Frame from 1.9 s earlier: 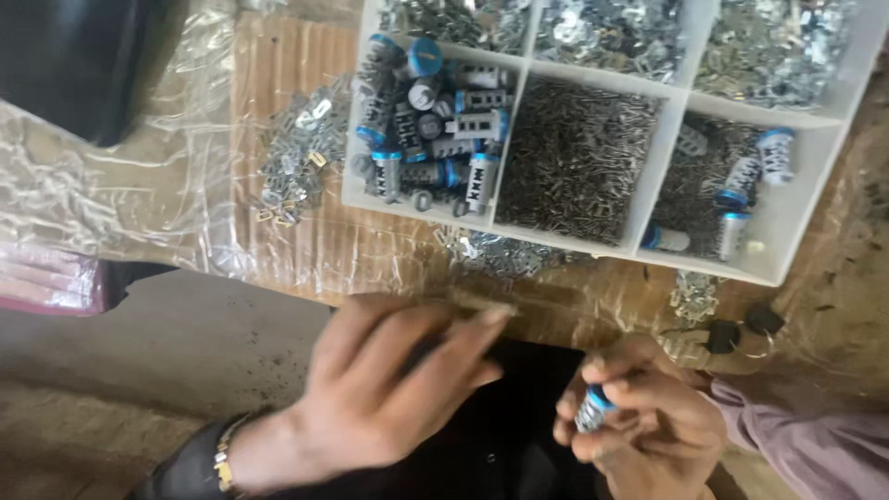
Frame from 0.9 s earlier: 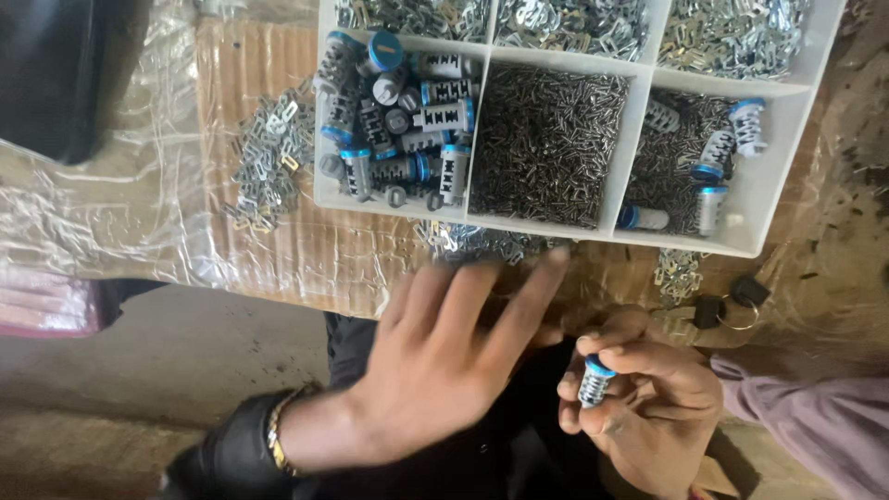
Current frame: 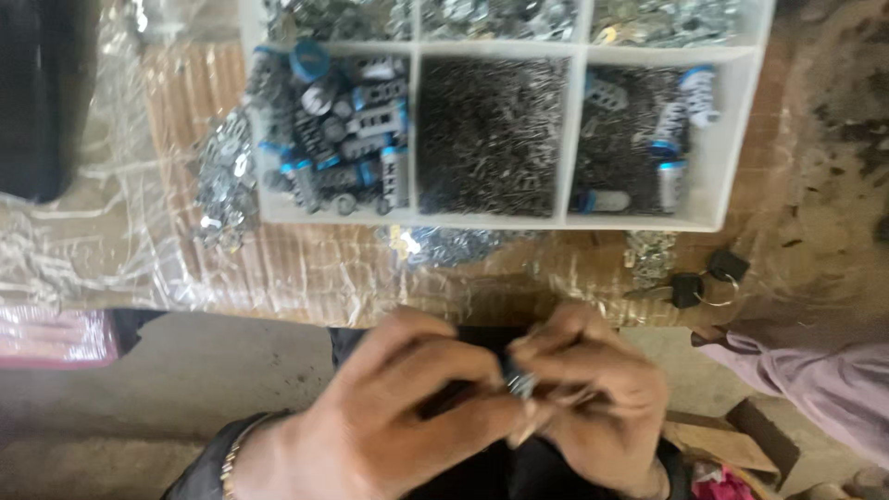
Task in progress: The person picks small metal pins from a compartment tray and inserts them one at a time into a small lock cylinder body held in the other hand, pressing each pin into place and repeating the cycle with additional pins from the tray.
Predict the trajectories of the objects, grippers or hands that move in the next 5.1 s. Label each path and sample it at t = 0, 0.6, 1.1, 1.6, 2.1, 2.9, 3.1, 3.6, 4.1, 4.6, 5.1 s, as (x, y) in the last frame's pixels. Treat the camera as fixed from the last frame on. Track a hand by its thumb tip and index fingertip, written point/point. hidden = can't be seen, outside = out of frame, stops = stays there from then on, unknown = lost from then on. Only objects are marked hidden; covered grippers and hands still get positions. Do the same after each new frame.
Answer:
grey lock cylinder with blue cap: (518, 381) (720, 391) (492, 411) hidden hidden hidden hidden hidden hidden hidden hidden
black-headed keys on a ring: (703, 282) (641, 430) (422, 445) hidden hidden hidden hidden hidden hidden hidden hidden
grey lock cylinder with blue cap: (604, 94) (604, 94) (604, 94) (604, 94) (604, 99) (604, 107) (598, 112) (603, 129) (605, 149) (621, 97) (612, 128)
left hand: (489, 421)/(495, 408) (679, 422)/(660, 409) (406, 469)/(433, 409) (429, 488)/(449, 465) (411, 172)/(419, 144) (518, 153)/(510, 131) (492, 170)/(497, 144) (543, 146)/(548, 101) (544, 162)/(535, 128) (517, 106)/(498, 90) (540, 156)/(535, 118)
right hand: (519, 406)/(520, 356) (724, 394)/(732, 373) (511, 409)/(507, 383) (505, 470)/(497, 445) (580, 155)/(575, 109) (577, 136)/(619, 31) (591, 159)/(634, 60) (600, 156)/(632, 78) (585, 178)/(626, 101) (587, 123)/(642, 9) (617, 142)/(646, 77)

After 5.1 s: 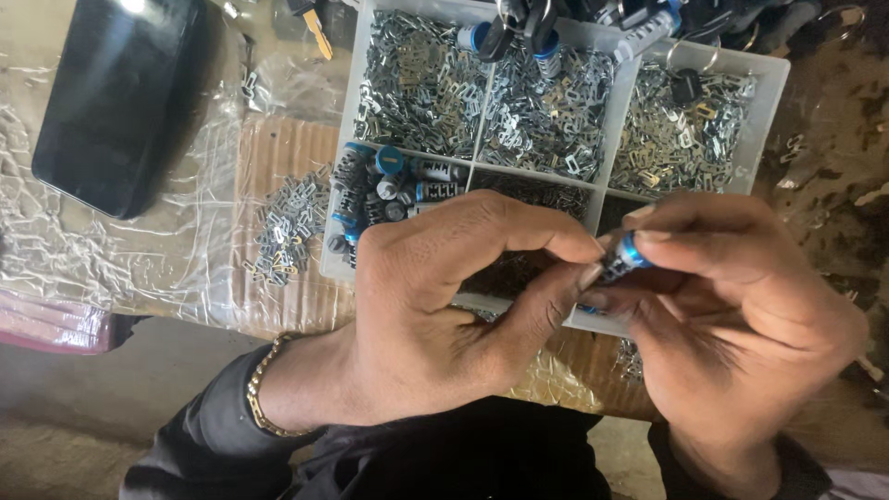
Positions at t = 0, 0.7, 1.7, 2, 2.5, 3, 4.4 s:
grey lock cylinder with blue cap: (621, 258) (629, 237) (618, 259) (618, 249) (611, 259) (625, 232) (617, 253)
left hand: (561, 280)/(562, 256) (577, 261)/(586, 232) (569, 262)/(574, 237) (567, 269)/(564, 252) (579, 271)/(584, 250) (559, 246)/(561, 224) (554, 275)/(554, 251)
right hand: (624, 273)/(652, 231) (615, 259)/(664, 197) (620, 268)/(651, 230) (618, 271)/(649, 224) (593, 273)/(633, 241) (616, 260)/(665, 201) (609, 264)/(645, 221)

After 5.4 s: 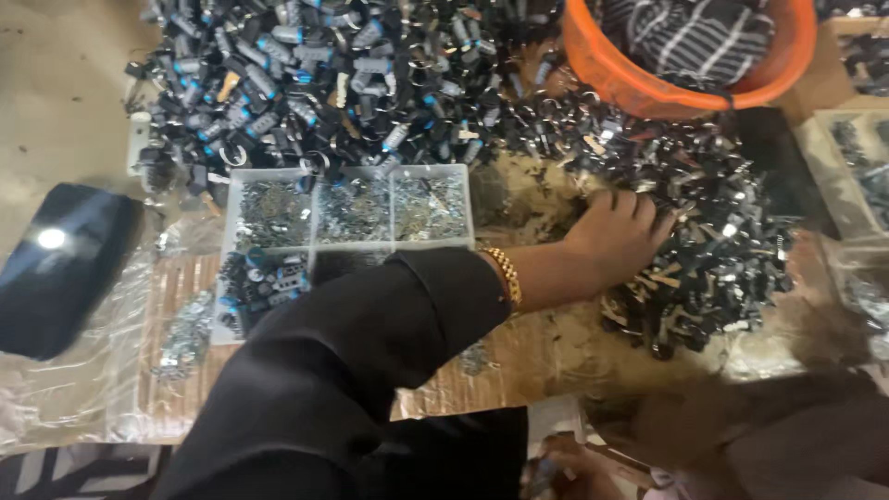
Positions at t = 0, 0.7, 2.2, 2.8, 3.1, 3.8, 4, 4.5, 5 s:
grey lock cylinder with blue cap: (542, 472) (526, 452) (463, 469) (439, 465) (464, 471) (484, 489) (522, 489) (488, 488) (411, 489)
black-headed keys on a ring: hidden (373, 375) (496, 365) stops
left hand: (652, 248)/(679, 214) (343, 421)/(318, 412) (373, 471)/(372, 427) (367, 452)/(362, 428) (404, 428)/(404, 407) (453, 461)/(441, 423) (456, 410)/(458, 343) (374, 443)/(369, 426) outside/(392, 497)
right hand: (535, 438)/(552, 410) (509, 478)/(535, 437) outside/(473, 448) (433, 497)/(447, 440) outside/(472, 448) outside/(489, 477) outside/(531, 473) outside/(498, 460) outside/(423, 486)

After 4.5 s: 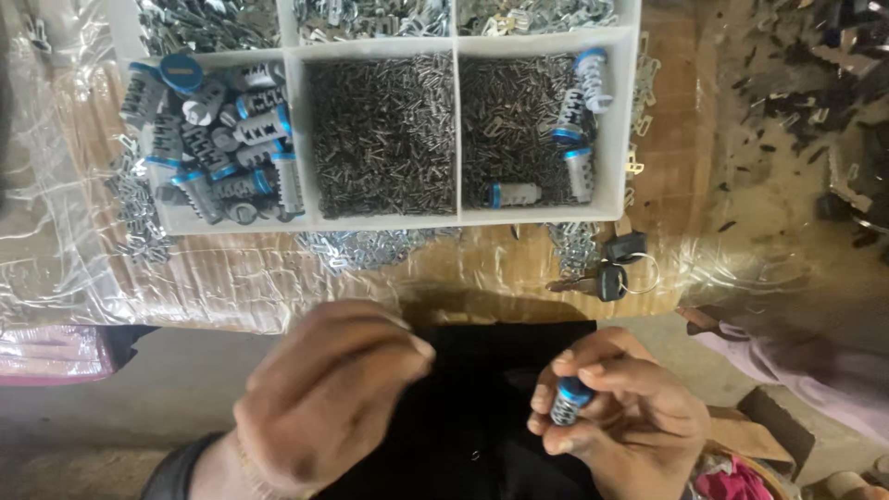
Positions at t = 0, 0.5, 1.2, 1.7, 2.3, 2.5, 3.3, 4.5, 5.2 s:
grey lock cylinder with blue cap: (568, 401) (470, 390) (541, 372) (487, 380) (596, 417) (564, 401) (476, 383) (458, 384) (494, 371)
left hand: (424, 353)/(416, 341) (449, 435)/(450, 427) (412, 339)/(415, 326) (443, 424)/(471, 406) (487, 317)/(518, 265) (427, 338)/(428, 312) (292, 343)/(271, 292) (292, 335)/(228, 272) (397, 367)/(403, 357)
right hand: (553, 429)/(587, 374) (482, 432)/(486, 394) (531, 405)/(558, 349) (492, 417)/(495, 369) (597, 443)/(616, 391) (560, 432)/(580, 379) (468, 367)/(461, 320) (464, 418)/(457, 360) (480, 415)/(507, 355)

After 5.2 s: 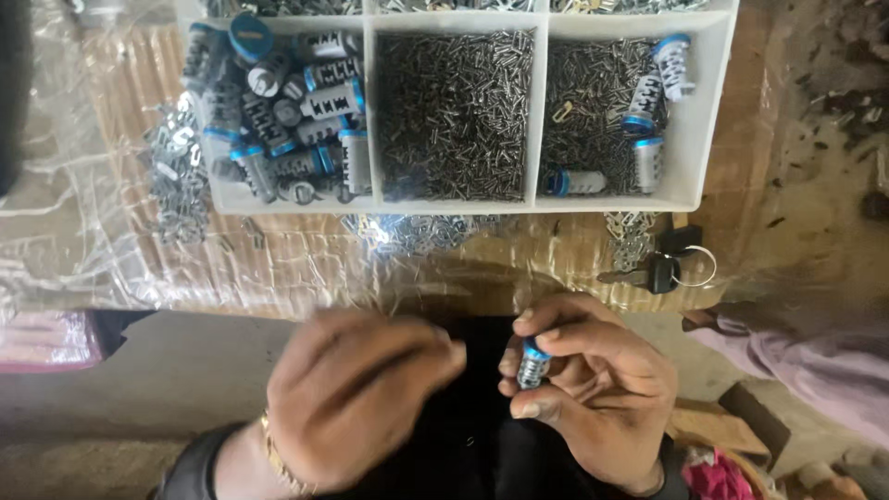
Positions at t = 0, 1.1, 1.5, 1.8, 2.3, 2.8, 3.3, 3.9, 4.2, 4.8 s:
grey lock cylinder with blue cap: (533, 362) (575, 360) (538, 382) (729, 369) (572, 347) hidden hidden hidden hidden hidden
black-headed keys on a ring: (676, 261) (676, 261) (676, 261) (676, 261) (482, 366) (515, 427) hidden hidden hidden hidden
grey lock cylinder with blue cap: (643, 103) (643, 103) (643, 103) (643, 103) (643, 103) (643, 103) (658, 73) (683, 21) (590, 32) (591, 71)
left hand: (438, 358)/(451, 348) (451, 330)/(449, 310) (510, 435)/(543, 406) (621, 330)/(634, 271) (488, 370)/(508, 354) (504, 499)/(531, 473) (449, 89)/(445, 75) (475, 121)/(467, 105) (471, 116)/(482, 67) (524, 99)/(508, 44)
right hand: (517, 407)/(548, 347) (570, 397)/(594, 343) (550, 412)/(555, 378) (720, 333)/(667, 318) (583, 364)/(599, 323) (544, 450)/(568, 366) (679, 113)/(652, 80) outside (618, 11)/outside (574, 91)/outside

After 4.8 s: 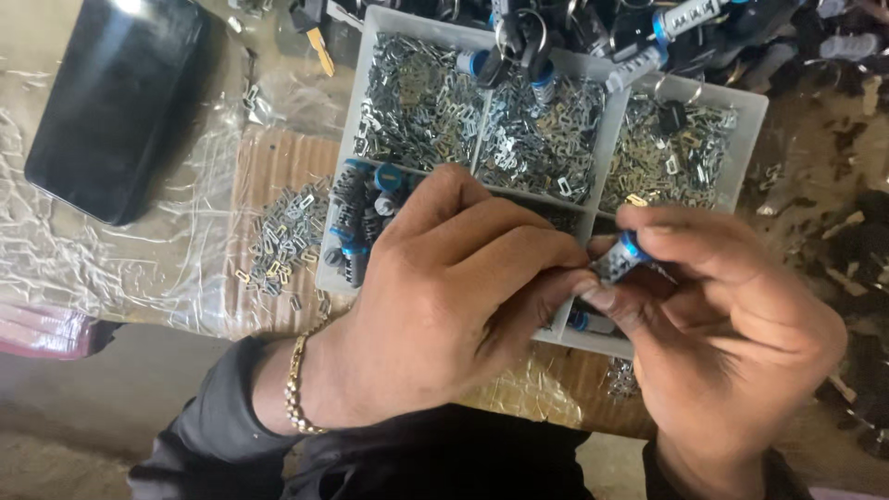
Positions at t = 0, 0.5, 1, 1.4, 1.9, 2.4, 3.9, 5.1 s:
grey lock cylinder with blue cap: (620, 258) (609, 285) (604, 281) (600, 268) (610, 271) (626, 250) (638, 249) (620, 274)
left hand: (572, 278)/(572, 249) (586, 279)/(562, 234) (574, 281)/(536, 255) (599, 276)/(571, 252) (592, 266)/(589, 249) (550, 288)/(554, 267) (551, 257)/(569, 228) (568, 284)/(550, 264)
right hand: (605, 269)/(651, 218) (613, 293)/(638, 265) (600, 295)/(632, 269) (591, 284)/(627, 259) (591, 276)/(631, 252) (607, 273)/(661, 220) (619, 275)/(667, 225) (617, 285)/(652, 236)

